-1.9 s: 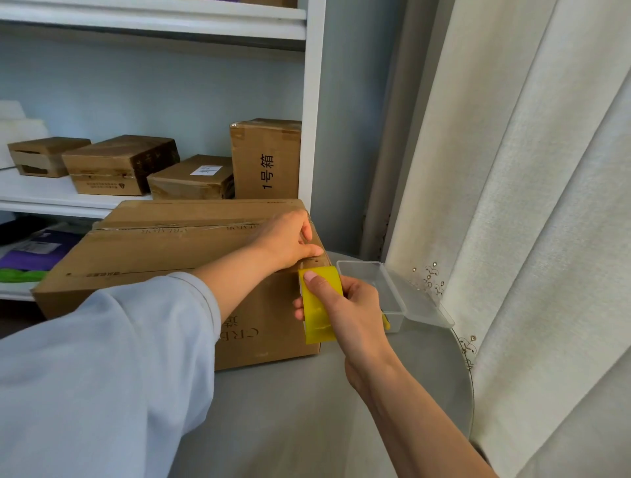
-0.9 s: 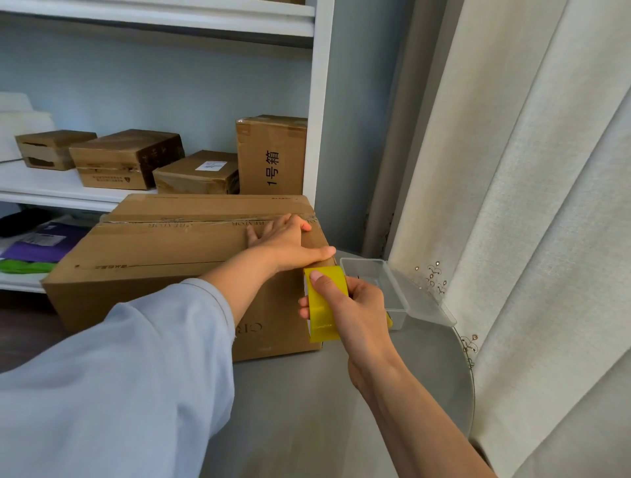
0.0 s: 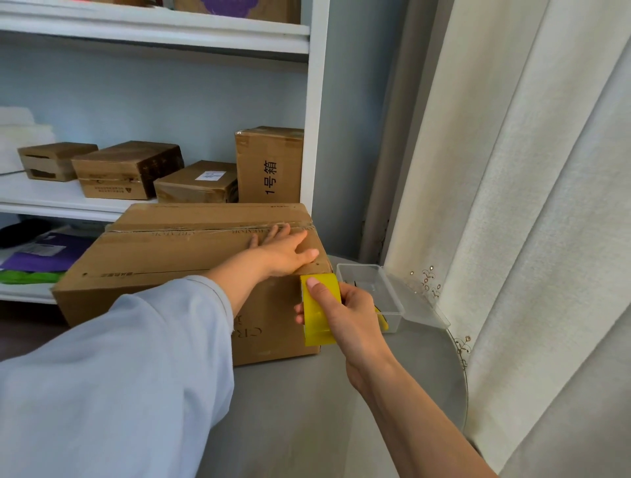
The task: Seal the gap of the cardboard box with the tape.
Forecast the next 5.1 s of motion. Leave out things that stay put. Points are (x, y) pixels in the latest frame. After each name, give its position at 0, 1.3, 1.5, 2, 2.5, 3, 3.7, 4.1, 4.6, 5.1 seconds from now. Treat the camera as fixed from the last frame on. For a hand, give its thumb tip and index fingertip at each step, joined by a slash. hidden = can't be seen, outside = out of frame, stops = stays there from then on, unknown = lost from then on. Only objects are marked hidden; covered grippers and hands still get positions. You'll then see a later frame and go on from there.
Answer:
yellow tape roll: (321, 309) (263, 322) (263, 324) (262, 325) (264, 328) (243, 344) (251, 344) (257, 338) (255, 345) (257, 344)
orange thread snips: hidden (381, 382) (381, 382) (364, 377) (296, 265) (292, 271) (319, 267) (324, 294) (325, 297) (306, 299)
left hand: (314, 248)/(307, 228) (290, 278)/(266, 281) (295, 288)/(271, 287) (296, 278)/(268, 278) (280, 290)/(273, 293) (280, 305)/(274, 312) (274, 293)/(277, 308) (278, 291)/(281, 305) (274, 298)/(280, 310) (277, 297)/(281, 311)
right hand: (309, 276)/(302, 290) (329, 275)/(320, 311) (357, 327)/(362, 326) (354, 361)/(372, 363) (292, 255)/(296, 258) (280, 258)/(293, 266) (311, 272)/(308, 253) (317, 292)/(307, 267) (317, 295)/(309, 271) (300, 290)/(288, 263)

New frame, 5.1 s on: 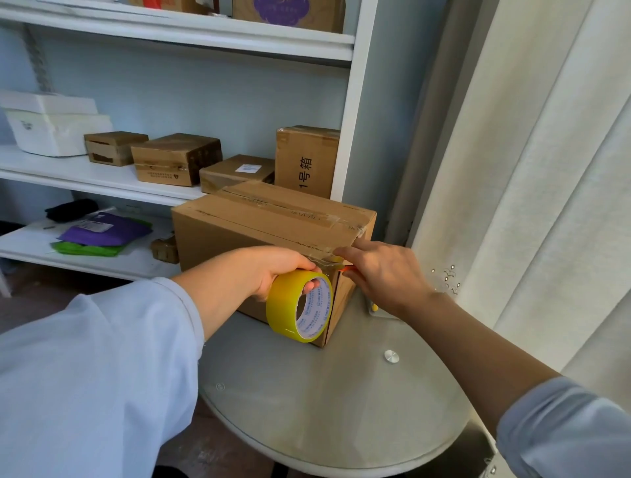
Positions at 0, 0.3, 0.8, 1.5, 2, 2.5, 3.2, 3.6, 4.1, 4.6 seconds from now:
large brown cardboard box: (275, 245) (275, 245) (275, 246) (274, 257) (276, 254) (285, 253) (285, 257) (289, 255) (284, 255) (285, 259)
yellow tape roll: (300, 306) (297, 306) (292, 308) (264, 280) (278, 270) (241, 273) (225, 259) (263, 271) (219, 290) (262, 308)
orange thread snips: (349, 266) (345, 269) (346, 238) (374, 241) (336, 218) (323, 219) (307, 230) (321, 224) (272, 259) (352, 252)
left hand: (318, 269)/(322, 280) (316, 270)/(320, 281) (318, 270)/(318, 279) (292, 243)/(290, 252) (304, 233)/(304, 240) (271, 237)/(272, 240) (248, 226)/(248, 230) (289, 234)/(290, 240) (249, 249)/(255, 254) (289, 272)/(294, 279)
right hand: (338, 265)/(329, 242) (339, 271)/(334, 257) (330, 238)/(336, 238) (356, 244)/(366, 235) (333, 223)/(339, 227) (319, 221)/(323, 232) (299, 235)/(286, 237) (315, 232)/(304, 239) (244, 268)/(264, 240) (334, 272)/(321, 256)

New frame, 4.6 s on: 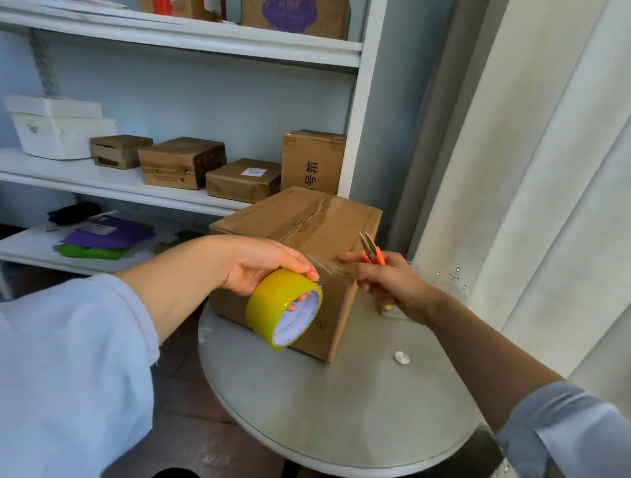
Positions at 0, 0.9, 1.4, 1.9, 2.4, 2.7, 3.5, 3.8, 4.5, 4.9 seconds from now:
yellow tape roll: (284, 309) (311, 310) (318, 294) (314, 307) (325, 299) (312, 303) (307, 307) stops
orange thread snips: (374, 253) (338, 237) (367, 210) (348, 217) (361, 222) (360, 234) (359, 233) (363, 233) (358, 233) (355, 234)
left hand: (309, 274)/(314, 281) (334, 272)/(331, 284) (337, 254)/(339, 270) (322, 270)/(328, 278) (328, 257)/(323, 260) (322, 266)/(325, 272) (332, 269)/(314, 268) (333, 267)/(316, 270) (332, 266)/(318, 272) (333, 262)/(317, 268)
right hand: (351, 274)/(338, 258) (320, 246)/(329, 247) (339, 228)/(352, 235) (331, 232)/(343, 237) (335, 238)/(346, 243) (336, 249)/(350, 256) (333, 252)/(345, 258) (334, 250)/(348, 257) (335, 257)/(351, 254) (334, 256)/(348, 252)

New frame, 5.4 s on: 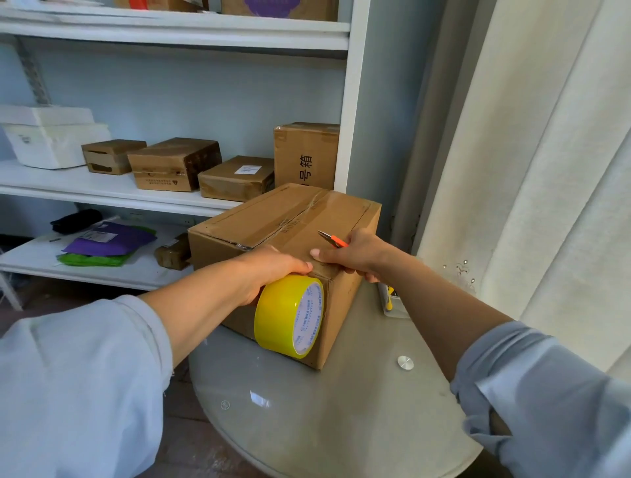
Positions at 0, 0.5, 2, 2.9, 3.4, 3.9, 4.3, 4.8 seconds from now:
large brown cardboard box: (286, 258) (286, 258) (286, 258) (286, 258) (278, 259) (286, 252) (293, 254) (268, 258)
yellow tape roll: (290, 316) (292, 318) (287, 320) (281, 320) (275, 291) (238, 268) (226, 295) (215, 292)
orange thread snips: (337, 242) (354, 245) (352, 288) (342, 248) (356, 221) (329, 224) (329, 226) (306, 231)
left hand: (318, 267)/(303, 267) (319, 266)/(304, 276) (309, 279)/(310, 282) (306, 277)/(301, 287) (300, 252)/(307, 254) (262, 233)/(265, 228) (263, 263)/(266, 262) (253, 253)/(248, 258)
right hand: (310, 249)/(337, 260) (335, 266)/(338, 259) (326, 274)/(334, 298) (306, 266)/(331, 271) (333, 234)/(344, 238) (327, 221)/(332, 236) (316, 224)/(326, 245) (287, 231)/(297, 256)

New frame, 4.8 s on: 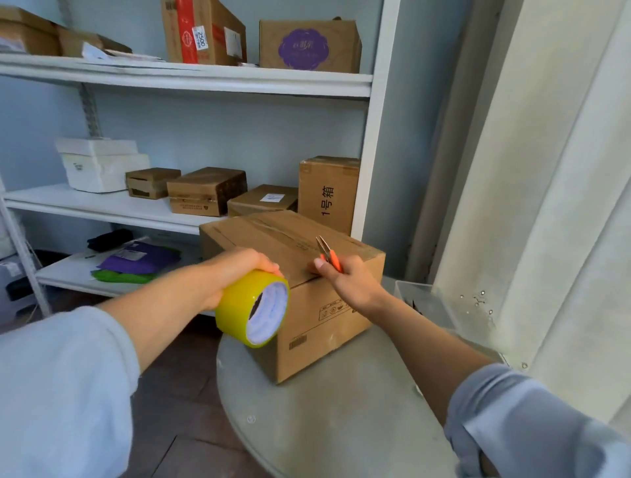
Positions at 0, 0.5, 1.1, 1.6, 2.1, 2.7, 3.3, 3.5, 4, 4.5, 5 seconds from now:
yellow tape roll: (252, 309) (317, 318) (325, 325) (337, 315) (348, 325) (350, 318) (353, 323) (354, 313) (342, 325) (363, 318) (360, 346)
orange thread snips: (332, 257) (388, 256) (383, 258) (400, 249) (386, 258) (390, 260) (383, 261) (385, 254) (384, 242) (404, 239) (395, 249)
left hand: (287, 275)/(282, 279) (340, 281)/(348, 287) (349, 289)/(359, 293) (344, 274)/(358, 279) (366, 300)/(366, 293) (373, 297)/(373, 283) (374, 303)/(368, 290) (375, 294)/(362, 279) (370, 291)/(368, 288) (379, 280)/(384, 280) (386, 297)/(375, 312)
right hand: (315, 256)/(323, 279) (371, 256)/(361, 261) (365, 260)/(357, 268) (384, 250)/(374, 261) (353, 276)/(360, 279) (358, 276)/(362, 275) (356, 278)/(365, 280) (360, 265)/(365, 269) (358, 260)/(362, 262) (375, 257)/(377, 258) (371, 268)/(376, 268)

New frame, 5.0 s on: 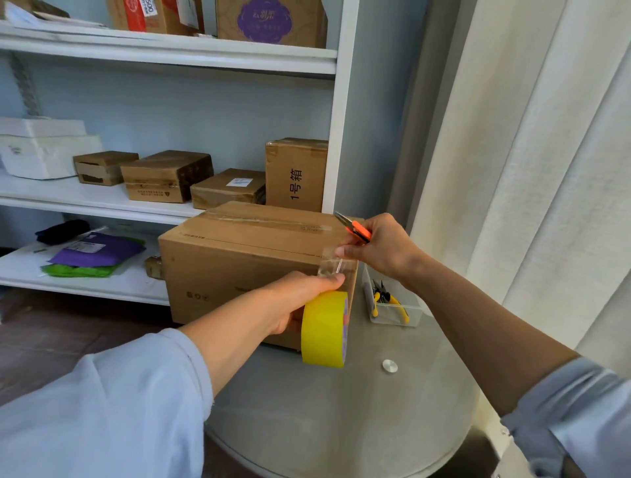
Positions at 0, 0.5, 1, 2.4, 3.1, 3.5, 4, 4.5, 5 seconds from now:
yellow tape roll: (324, 328) (323, 313) (325, 309) (331, 316) (329, 318) (330, 319) stops
orange thread snips: (358, 230) (364, 227) (362, 229) (358, 234) (352, 235) (368, 243) (375, 245) (364, 250) (377, 256)
left hand: (349, 278)/(340, 294) (345, 271)/(347, 282) (339, 261)/(349, 280) (345, 270)/(353, 290) (341, 268)/(352, 292) (341, 269)/(352, 293) (342, 269)/(352, 293) (347, 278)/(351, 290) (348, 284)/(349, 288)
right hand: (335, 250)/(340, 250) (341, 246)/(354, 249) (339, 248)/(352, 249) (340, 257)/(349, 251) (332, 252)/(341, 254) (347, 264)/(360, 268) (356, 250)/(362, 268) (333, 258)/(350, 271) (352, 253)/(365, 279)

